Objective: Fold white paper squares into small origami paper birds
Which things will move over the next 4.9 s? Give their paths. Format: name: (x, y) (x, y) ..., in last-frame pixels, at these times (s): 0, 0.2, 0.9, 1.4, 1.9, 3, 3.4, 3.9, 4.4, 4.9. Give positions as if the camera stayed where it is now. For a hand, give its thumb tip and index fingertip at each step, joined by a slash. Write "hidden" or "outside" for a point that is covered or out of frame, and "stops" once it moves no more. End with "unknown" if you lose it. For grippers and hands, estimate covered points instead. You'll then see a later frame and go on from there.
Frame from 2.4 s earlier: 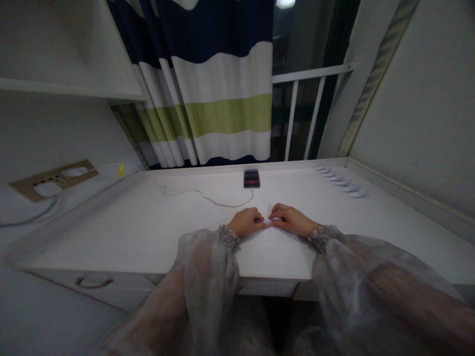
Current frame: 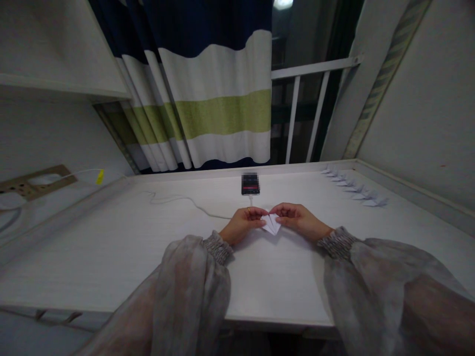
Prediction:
left hand: (269, 225)/(268, 214) (269, 226)/(268, 218) (268, 227)/(266, 222) (263, 224)/(268, 219) (266, 224)/(271, 224) (268, 241)/(271, 223) (266, 240)/(270, 220) (264, 232)/(269, 216) (266, 230)/(269, 214) (268, 229)/(269, 213)
right hand: (275, 220)/(271, 215) (274, 218)/(275, 219) (272, 226)/(271, 228) (275, 229)/(269, 229) (274, 233)/(272, 236) (274, 232)/(274, 237) (273, 230)/(272, 234) (272, 228)/(269, 231) (269, 231)/(265, 225) (270, 226)/(268, 219)

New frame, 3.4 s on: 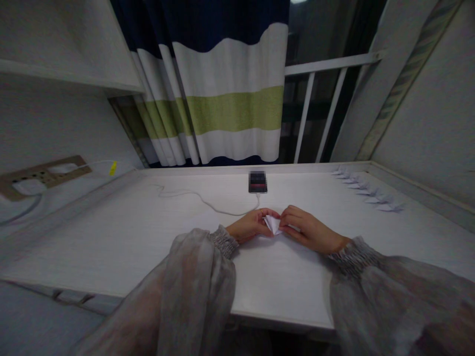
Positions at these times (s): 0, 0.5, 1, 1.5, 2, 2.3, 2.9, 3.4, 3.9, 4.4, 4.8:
left hand: (274, 239)/(279, 218) (272, 230)/(277, 215) (274, 228)/(278, 213) (276, 228)/(277, 212) (277, 231)/(279, 211) (277, 224)/(277, 211) (277, 223)/(277, 213) (276, 225)/(278, 215) (278, 227)/(281, 215) (281, 229)/(287, 215) (280, 228)/(282, 208)
right hand: (282, 229)/(281, 233) (281, 227)/(277, 230) (278, 229)/(274, 223) (278, 225)/(276, 218) (281, 222)/(277, 217) (280, 218)/(274, 209) (283, 215)/(282, 216) (281, 215)/(274, 216) (283, 220)/(275, 216) (283, 217)/(277, 217) (281, 216)/(276, 219)

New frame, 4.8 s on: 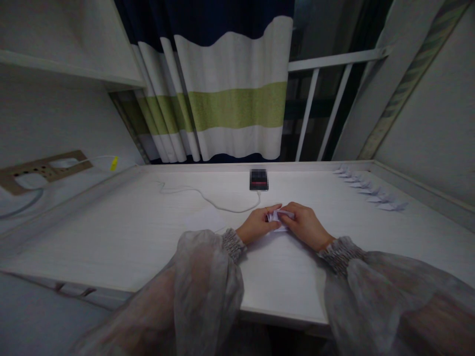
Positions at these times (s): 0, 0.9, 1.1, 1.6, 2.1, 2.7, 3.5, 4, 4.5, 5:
left hand: (281, 225)/(283, 206) (279, 205)/(283, 215) (283, 213)/(289, 211) (285, 224)/(286, 212) (282, 226)/(278, 220) (282, 218)/(284, 220) stops
right hand: (282, 214)/(277, 217) (282, 215)/(273, 212) (281, 216)/(273, 212) (281, 214)/(276, 216) (274, 220)/(272, 216) (279, 210)/(281, 219) (282, 208)/(281, 211) (285, 205)/(283, 210) (278, 212)/(277, 215) (279, 211)/(280, 217)

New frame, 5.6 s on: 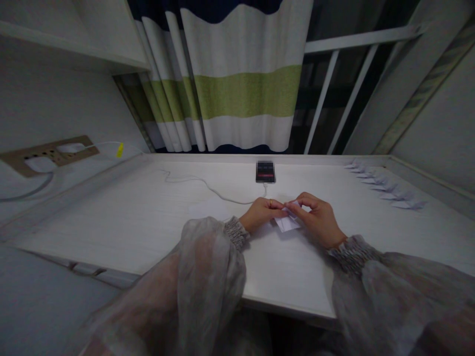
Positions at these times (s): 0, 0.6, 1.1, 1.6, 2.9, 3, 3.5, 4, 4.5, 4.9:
white paper being folded into a bird: (287, 220) (281, 211) (281, 213) (282, 213) (279, 208) (276, 203) (280, 207) stops
left hand: (290, 215)/(290, 215) (283, 203)/(279, 201) (281, 206)/(279, 207) (281, 205)/(279, 206) (278, 201)/(276, 201) (277, 198)/(273, 198) (286, 203)/(281, 201) (287, 205)/(282, 203) stops
right hand: (288, 204)/(287, 210) (288, 204)/(284, 204) (288, 205)/(284, 211) (288, 201)/(284, 207) (283, 206)/(285, 207) (284, 203)/(279, 205) (289, 202)/(286, 201) (285, 206)/(289, 205) (286, 204)/(288, 203) (288, 204)/(287, 207)

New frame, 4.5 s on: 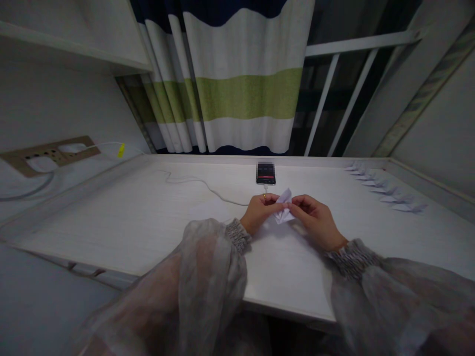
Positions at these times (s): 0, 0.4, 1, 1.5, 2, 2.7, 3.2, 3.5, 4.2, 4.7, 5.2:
white paper being folded into a bird: (284, 209) (283, 211) (283, 211) (284, 215) (285, 218) (285, 221) (284, 222) (282, 221) (282, 228) stops
left hand: (290, 207)/(287, 204) (289, 210)/(285, 203) (294, 214)/(289, 204) (292, 214)/(290, 210) (293, 218)/(291, 214) (293, 221)/(293, 217) (292, 217)/(289, 220) (292, 217)/(286, 220) (293, 229)/(291, 229) (291, 226)/(290, 226) (291, 224)/(289, 225)
right hand: (287, 206)/(289, 205) (289, 206)/(288, 209) (291, 206)/(289, 208) (289, 207)/(283, 206) (289, 206)/(285, 207) (288, 207)/(286, 207) (288, 206)/(288, 209) (287, 206)/(284, 210) (289, 214)/(287, 217) (297, 199)/(292, 203) (289, 207)/(286, 213)

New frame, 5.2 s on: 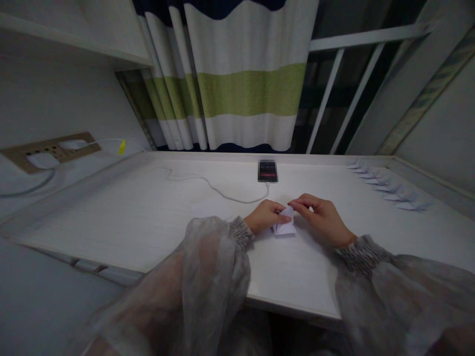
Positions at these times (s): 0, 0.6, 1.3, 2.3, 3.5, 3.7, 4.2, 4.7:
white paper being folded into a bird: (284, 222) (283, 219) (285, 218) (285, 226) (286, 209) stops
left hand: (293, 221)/(290, 223) (291, 215)/(288, 218) (294, 217)/(290, 215) (294, 227)/(291, 225) (293, 207)/(283, 203) (290, 207)/(281, 203) (289, 205)/(282, 201) (290, 205)/(278, 196)

